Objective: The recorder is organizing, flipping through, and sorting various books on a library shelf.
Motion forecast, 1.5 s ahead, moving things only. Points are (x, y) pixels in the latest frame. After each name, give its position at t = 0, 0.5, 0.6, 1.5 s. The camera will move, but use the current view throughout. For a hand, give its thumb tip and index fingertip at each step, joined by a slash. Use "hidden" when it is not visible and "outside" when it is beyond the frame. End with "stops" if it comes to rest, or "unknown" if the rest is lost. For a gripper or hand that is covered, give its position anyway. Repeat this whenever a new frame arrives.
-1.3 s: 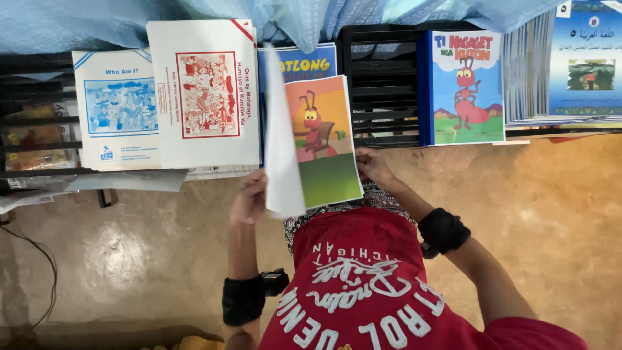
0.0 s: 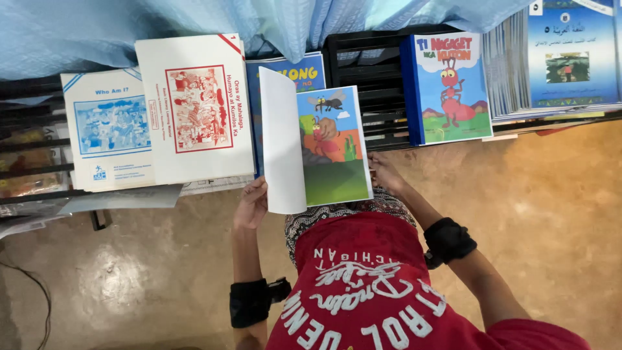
red ant picture book "Ti Nagaget nga Kuton": (327, 147) (323, 145) (324, 145) (388, 109)
left hand: (267, 183)/(274, 173) (294, 173)/(304, 167) (288, 174)/(296, 167) (347, 154)/(338, 142)
right hand: (366, 162)/(360, 160) (357, 152)/(350, 149) (356, 155)/(347, 150) (429, 132)/(419, 118)

